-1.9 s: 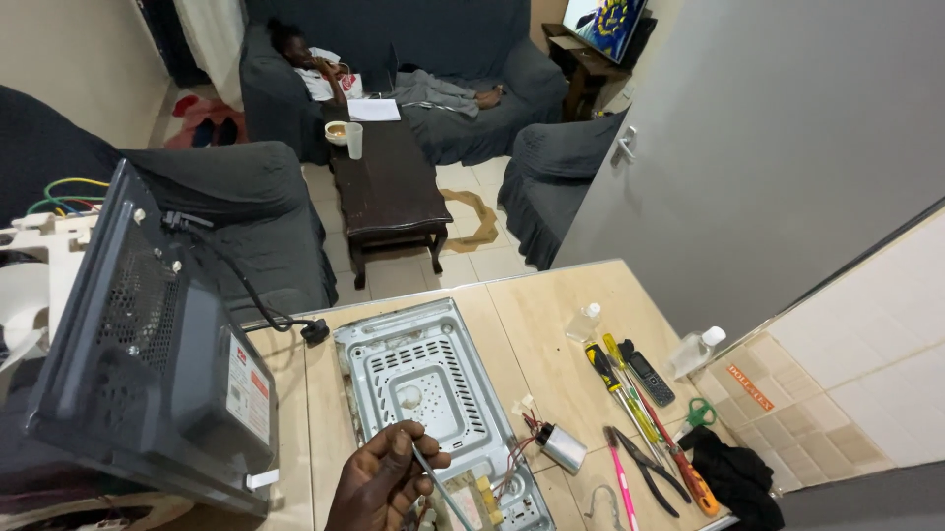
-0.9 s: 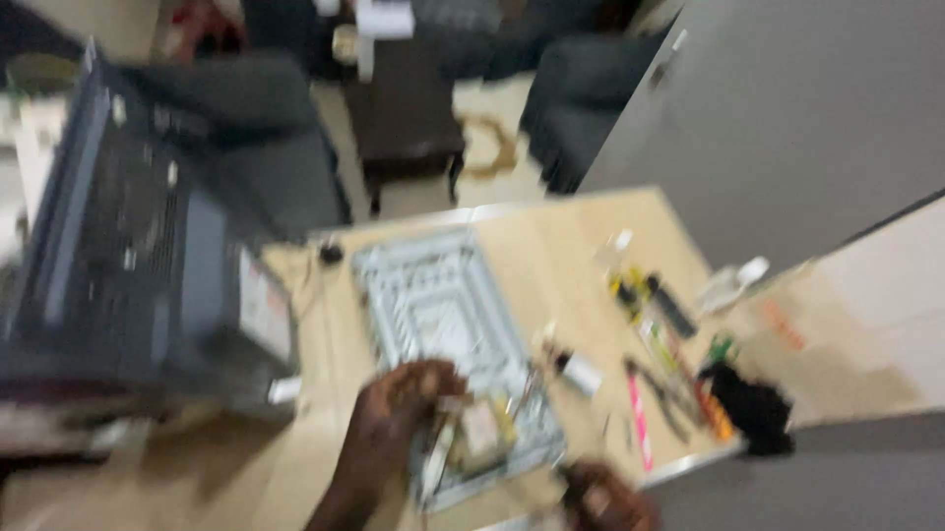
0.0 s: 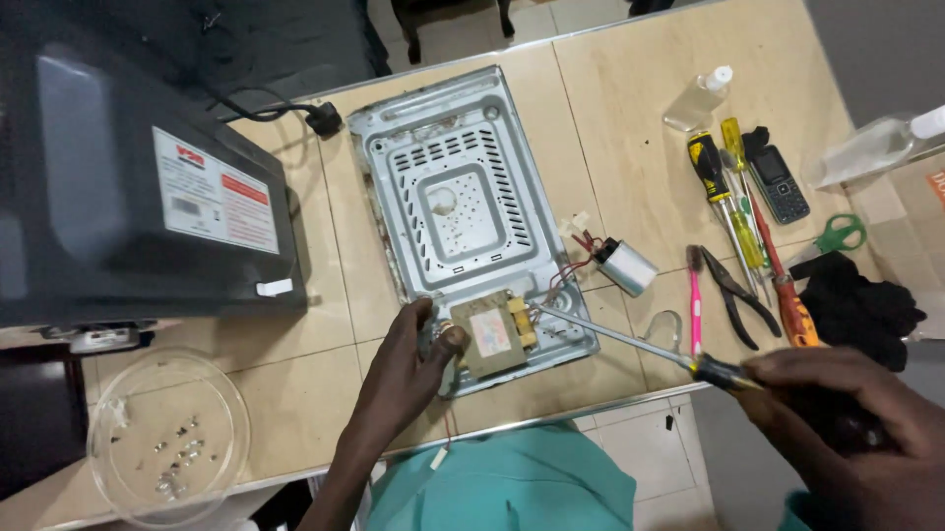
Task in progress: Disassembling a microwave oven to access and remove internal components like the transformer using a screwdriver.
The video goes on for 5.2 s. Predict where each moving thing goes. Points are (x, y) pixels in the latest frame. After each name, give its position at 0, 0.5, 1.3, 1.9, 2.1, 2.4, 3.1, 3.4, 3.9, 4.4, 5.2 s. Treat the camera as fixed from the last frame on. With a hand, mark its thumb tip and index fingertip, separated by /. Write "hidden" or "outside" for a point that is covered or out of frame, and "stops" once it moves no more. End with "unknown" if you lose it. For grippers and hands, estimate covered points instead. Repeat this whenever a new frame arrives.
long screwdriver with black and yellow handle: (697, 366) (648, 250) (742, 287) (669, 258) (609, 237) (563, 238) (550, 249) (546, 249) (550, 253) stops
left hand: (456, 330)/(433, 303) (490, 336)/(452, 308) (514, 388)/(464, 285) (505, 375)/(482, 291) (502, 376)/(480, 292) stops
right hand: (750, 395)/(764, 367) (669, 258)/(711, 205) (788, 398)/(822, 292) (738, 234)/(731, 219) (640, 220)/(655, 195) (575, 244)/(589, 200) (556, 268)/(566, 221) (553, 269)/(564, 221) (557, 274)/(567, 225) (558, 278)/(568, 229) (549, 281)/(575, 235)

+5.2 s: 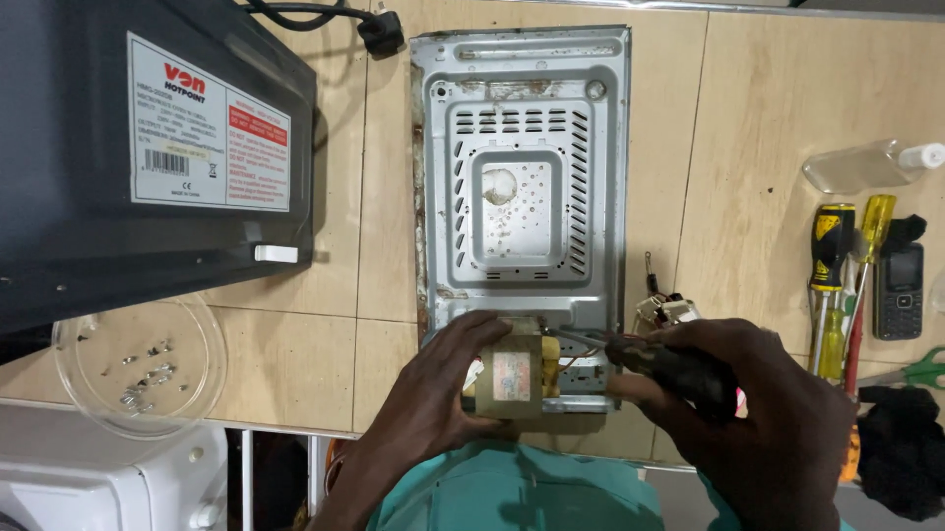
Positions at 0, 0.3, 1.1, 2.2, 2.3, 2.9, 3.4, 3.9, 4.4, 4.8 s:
long screwdriver with black and yellow handle: (629, 353) (631, 353) (632, 355) (631, 354) (630, 355) (630, 353) (623, 358) (618, 357) (627, 351) (650, 352)
left hand: (515, 432)/(510, 325) (515, 432)/(509, 324) (515, 431)/(509, 325) (510, 431)/(508, 325) (511, 431)/(507, 325) (512, 432)/(506, 325) (509, 438)/(507, 326) (525, 319)/(546, 296) (552, 292)/(550, 317) (550, 289)/(555, 316)
right hand: (617, 383)/(671, 338) (621, 381)/(674, 338) (623, 383)/(678, 337) (628, 376)/(683, 337) (629, 377)/(683, 337) (628, 374)/(680, 336) (614, 394)/(661, 348) (599, 379)/(675, 353) (612, 378)/(679, 342) (651, 383)/(721, 348)

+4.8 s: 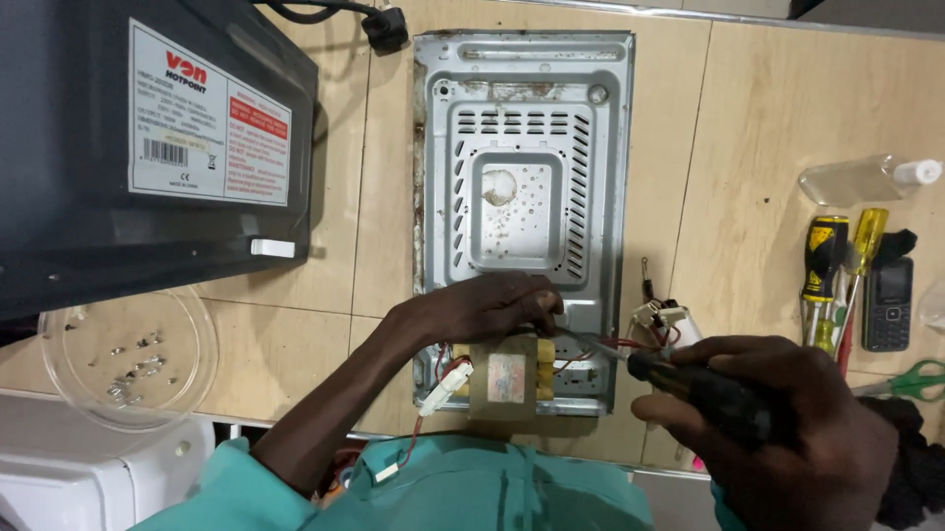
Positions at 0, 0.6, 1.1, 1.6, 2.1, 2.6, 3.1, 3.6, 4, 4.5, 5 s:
long screwdriver with black and yellow handle: (650, 369) (636, 374) (614, 378) (598, 375) (597, 366) (584, 405) (608, 412) (609, 415) (589, 446) (576, 460) (582, 434)
left hand: (551, 302)/(554, 328) (551, 301)/(551, 329) (549, 302)/(552, 326) (577, 372)/(583, 358) (556, 348)/(570, 341) (536, 363)/(574, 361) (506, 371)/(578, 374) (524, 367)/(562, 370) (513, 371)/(559, 387) (527, 374)/(559, 387) (551, 388)/(559, 388)
right hand: (650, 400)/(720, 367) (628, 404)/(695, 370) (583, 406)/(637, 375) (557, 396)/(605, 342) (540, 358)/(632, 379) (571, 425)/(625, 415) (572, 409)/(643, 417) (582, 422)/(637, 422) (581, 468)/(599, 419) (570, 456)/(607, 447) (571, 425)/(644, 436)

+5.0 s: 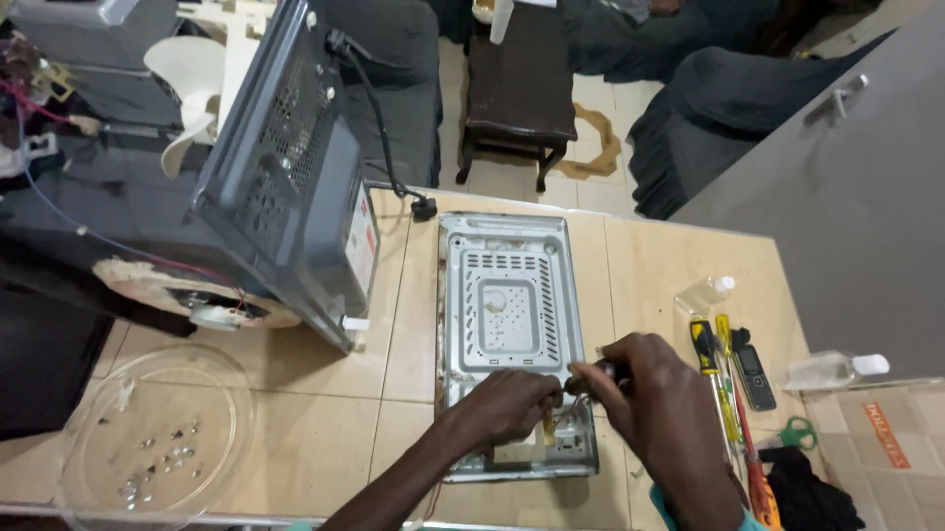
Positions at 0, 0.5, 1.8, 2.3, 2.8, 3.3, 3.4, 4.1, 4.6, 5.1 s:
long screwdriver with black and yellow handle: (583, 382) (587, 389) (586, 384) (579, 376) (581, 387) (585, 390) (581, 381) (596, 373) (606, 369) (603, 377)
left hand: (551, 404)/(556, 410) (552, 407)/(555, 411) (547, 407)/(551, 413) (551, 407)/(557, 410) (549, 406)/(553, 415) (547, 410)/(549, 415) (546, 409)/(553, 414) (539, 474)/(536, 377) (543, 465)/(544, 382) (540, 467)/(537, 384)
right hand: (577, 373)/(616, 376) (585, 368)/(624, 382) (582, 388)/(598, 378) (588, 375)/(611, 374) (582, 392)/(583, 374) (587, 394)/(586, 374) (580, 382)/(606, 381) (570, 371)/(627, 378) (606, 379)/(632, 369) (644, 421)/(614, 378)

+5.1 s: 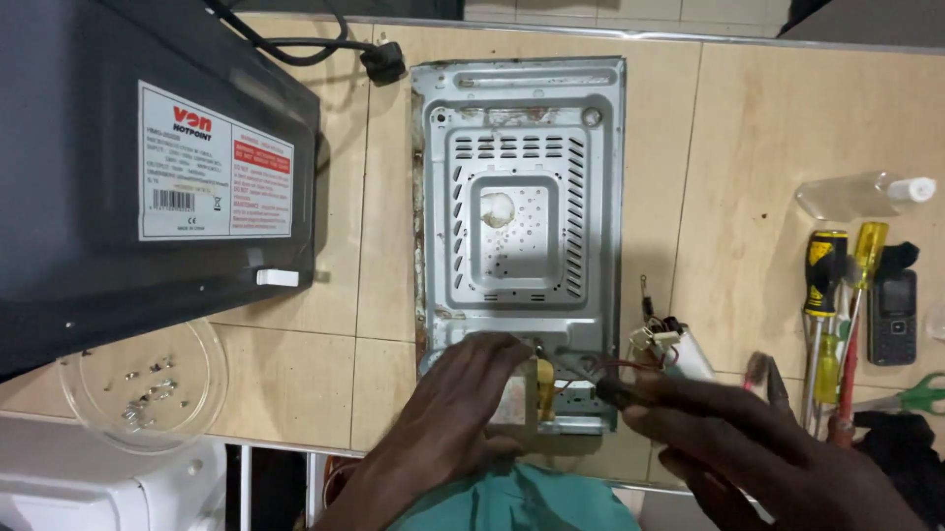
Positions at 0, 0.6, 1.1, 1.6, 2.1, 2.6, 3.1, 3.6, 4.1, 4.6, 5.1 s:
long screwdriver with black and yellow handle: (617, 392) (600, 388) (590, 395) (600, 396) (609, 394) (579, 400) (595, 421) (618, 390) (616, 376) (608, 386) hidden
left hand: (524, 457)/(532, 354) (520, 450)/(528, 354) (519, 457)/(528, 357) (520, 458)/(527, 355) (441, 466)/(391, 338) (454, 469)/(420, 338) (556, 386)/(582, 372) (571, 386)/(593, 349) (592, 389)/(610, 338) (582, 351)/(617, 349) (559, 420)/(583, 358)
right hand: (668, 471)/(629, 411) (637, 463)/(618, 399) (635, 476)/(592, 410) (630, 461)/(606, 407) (621, 430)/(650, 361) (583, 412)/(663, 439) (564, 440)/(633, 394) (553, 392)/(645, 388) (572, 408)/(618, 365) (634, 422)/(594, 365) (635, 429)/(614, 411)

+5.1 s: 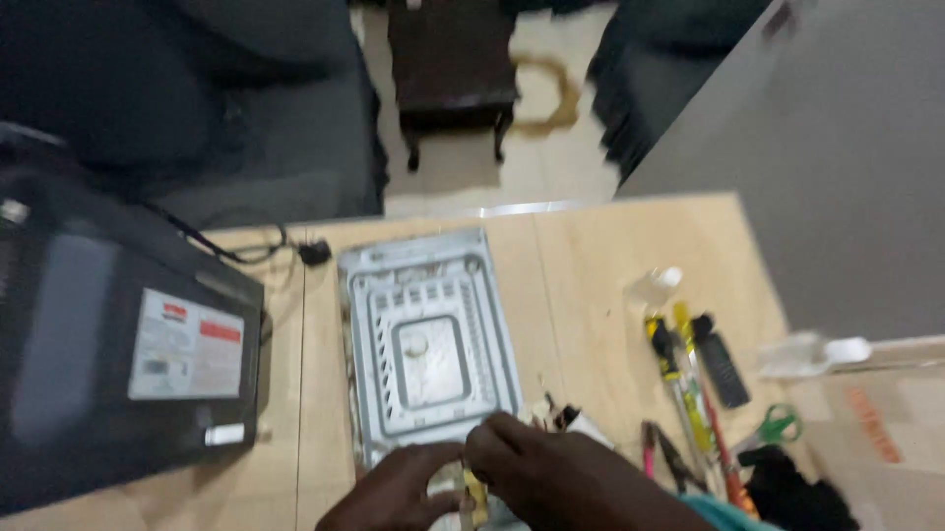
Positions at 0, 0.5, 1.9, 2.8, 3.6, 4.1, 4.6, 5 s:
long screwdriver with black and yellow handle: hidden hidden hidden (476, 480) (474, 442) (474, 418) (500, 492) (573, 489)
left hand: (468, 500)/(484, 447) (485, 479)/(490, 465) (487, 470)/(496, 462) (457, 501)/(469, 478) unknown
right hand: (510, 478)/(490, 466) (457, 498)/(463, 484) (489, 486)/(496, 475) (508, 509)/(484, 484) unknown

